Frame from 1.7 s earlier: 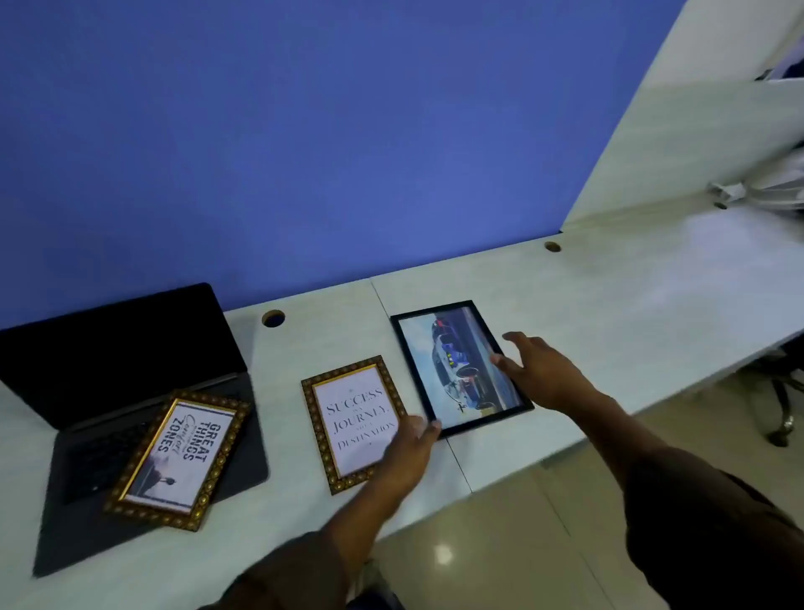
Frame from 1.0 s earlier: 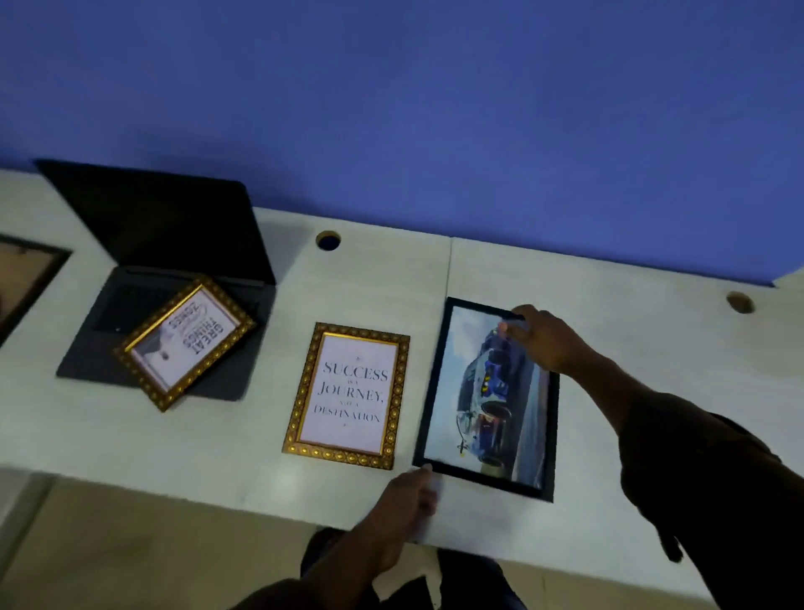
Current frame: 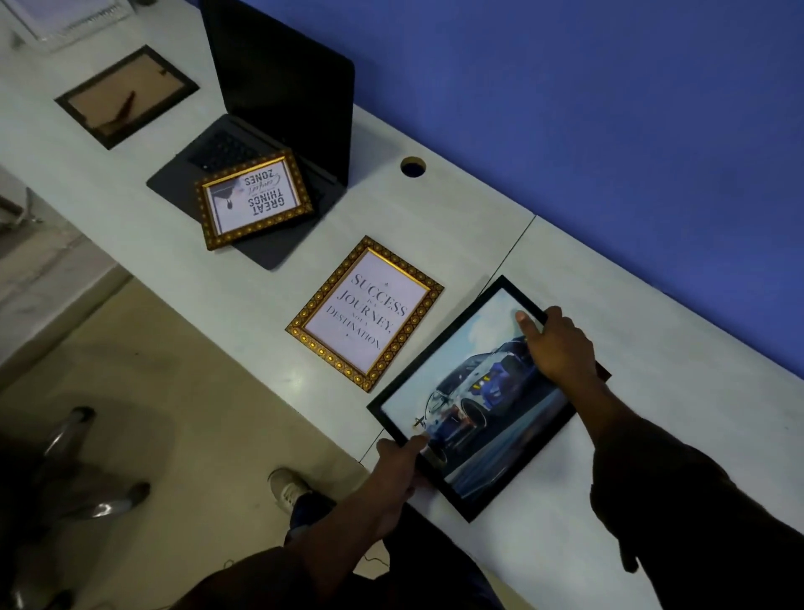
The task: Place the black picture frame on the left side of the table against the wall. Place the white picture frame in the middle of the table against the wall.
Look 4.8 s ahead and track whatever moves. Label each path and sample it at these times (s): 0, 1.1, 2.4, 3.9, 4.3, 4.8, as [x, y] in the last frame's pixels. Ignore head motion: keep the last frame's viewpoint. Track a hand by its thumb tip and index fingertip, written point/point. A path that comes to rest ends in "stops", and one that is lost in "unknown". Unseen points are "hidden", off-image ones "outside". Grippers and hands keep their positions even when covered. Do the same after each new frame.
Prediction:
black frame with car picture: [487, 397] [2, 278] outside outside stops
left hand: [431, 429]/[414, 447] outside outside outside outside outside/[15, 2]
right hand: [520, 311]/[545, 322] [74, 218]/[133, 210] outside outside outside outside

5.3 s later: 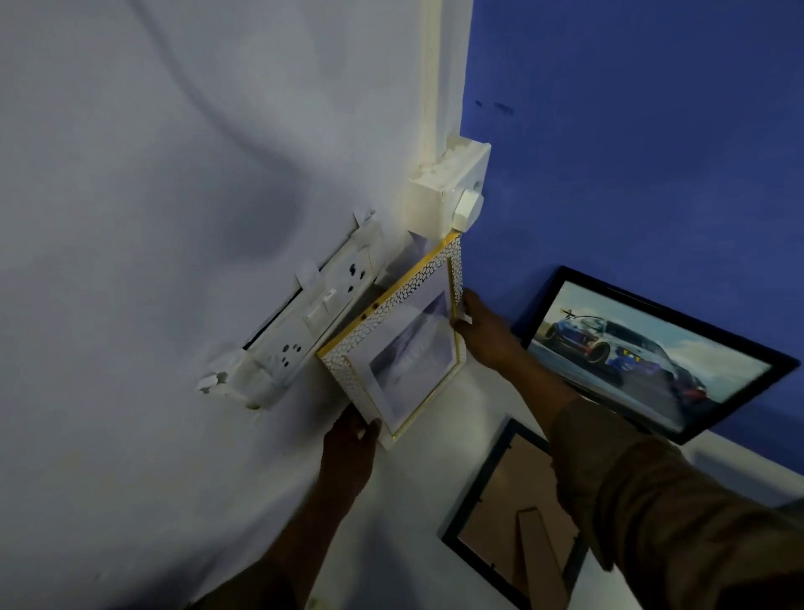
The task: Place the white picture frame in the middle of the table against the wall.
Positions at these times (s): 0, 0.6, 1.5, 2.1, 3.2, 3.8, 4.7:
white patterned 'Small Steps' frame: [404, 342] [503, 431] outside outside outside outside outside
left hand: [368, 413]/[373, 412] [432, 430]/[439, 413] outside outside outside outside outside
right hand: [452, 318]/[457, 292] [592, 431]/[586, 434] unknown

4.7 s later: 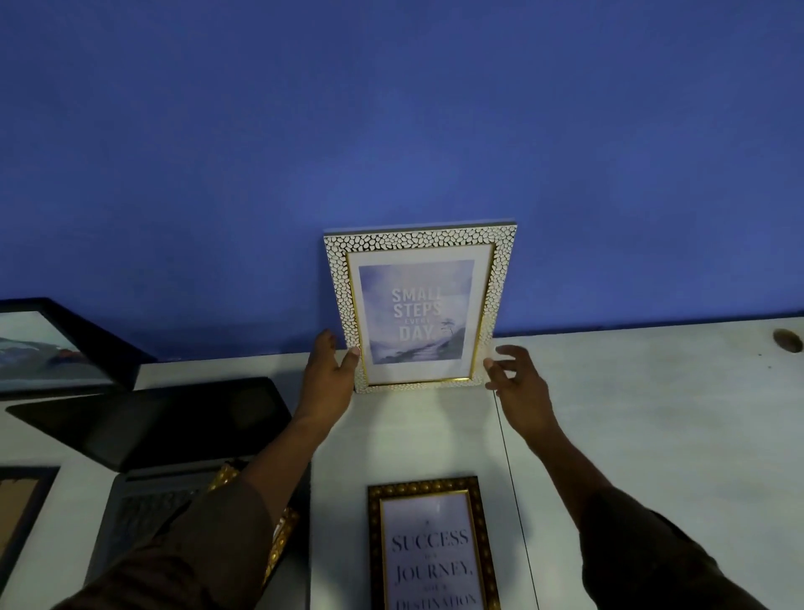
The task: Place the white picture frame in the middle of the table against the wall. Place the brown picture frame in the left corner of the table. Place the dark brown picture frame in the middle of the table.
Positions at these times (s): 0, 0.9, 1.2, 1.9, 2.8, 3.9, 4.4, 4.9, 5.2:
brown-gold 'Success is a Journey' frame: [431, 556] [424, 552] [385, 536] outside outside outside outside stops
dark brown 'Stay Focused' frame: [18, 518] [18, 518] [18, 518] [18, 518] [18, 518] [18, 518] [18, 518] [2, 543] [14, 547]
left hand: [353, 349]/[337, 332] [367, 534]/[365, 522] [300, 549]/[322, 519] outside outside outside outside outside outside
right hand: [489, 359]/[496, 352] [479, 536]/[478, 561] [443, 512]/[439, 547] outside outside outside outside outside outside/[18, 530]

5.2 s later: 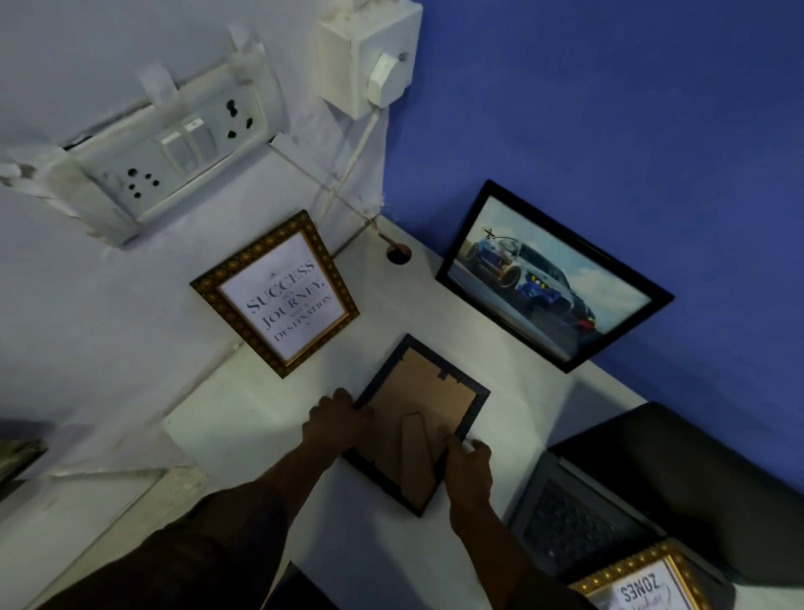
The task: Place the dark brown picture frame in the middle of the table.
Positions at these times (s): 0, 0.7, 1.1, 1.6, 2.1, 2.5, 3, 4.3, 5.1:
dark brown 'Stay Focused' frame: [415, 423] [440, 414] [409, 432] [458, 516] outside outside outside outside outside
left hand: [370, 406]/[351, 410] [414, 398]/[413, 400] [397, 439]/[397, 428] [400, 521]/[422, 497] outside outside outside outside outside
right hand: [449, 429]/[464, 435] [450, 408]/[464, 442] [387, 499]/[399, 466] [572, 512]/[572, 488] outside outside outside outside outside

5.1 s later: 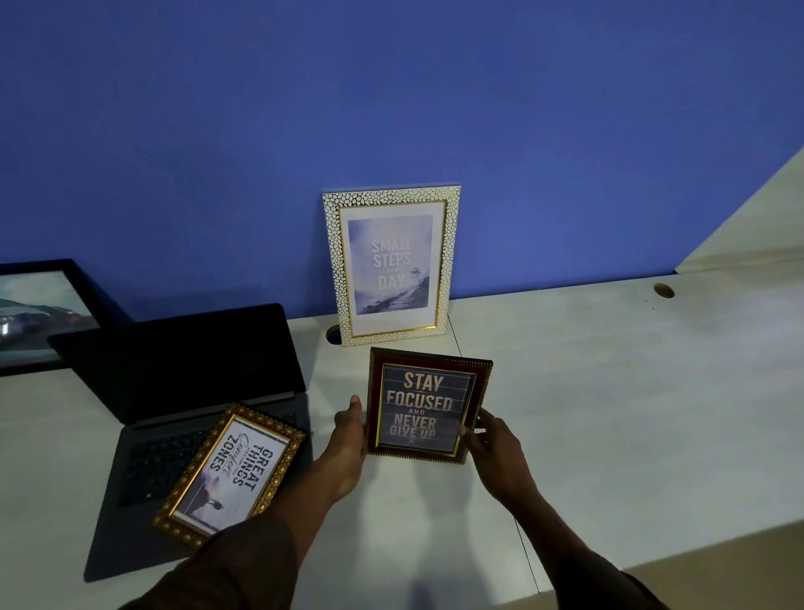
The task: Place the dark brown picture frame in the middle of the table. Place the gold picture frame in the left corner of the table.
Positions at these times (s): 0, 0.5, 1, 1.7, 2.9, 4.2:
gold 'Great Things' frame: [231, 478] [231, 478] [231, 478] [230, 482] outside outside
left hand: [356, 402]/[373, 412] [341, 414]/[346, 424] [216, 486]/[227, 480] [179, 497]/[186, 504] outside outside
right hand: [459, 422]/[462, 410] [452, 469]/[466, 452] [316, 513]/[331, 490] [244, 496]/[259, 486] outside/[3, 430] outside

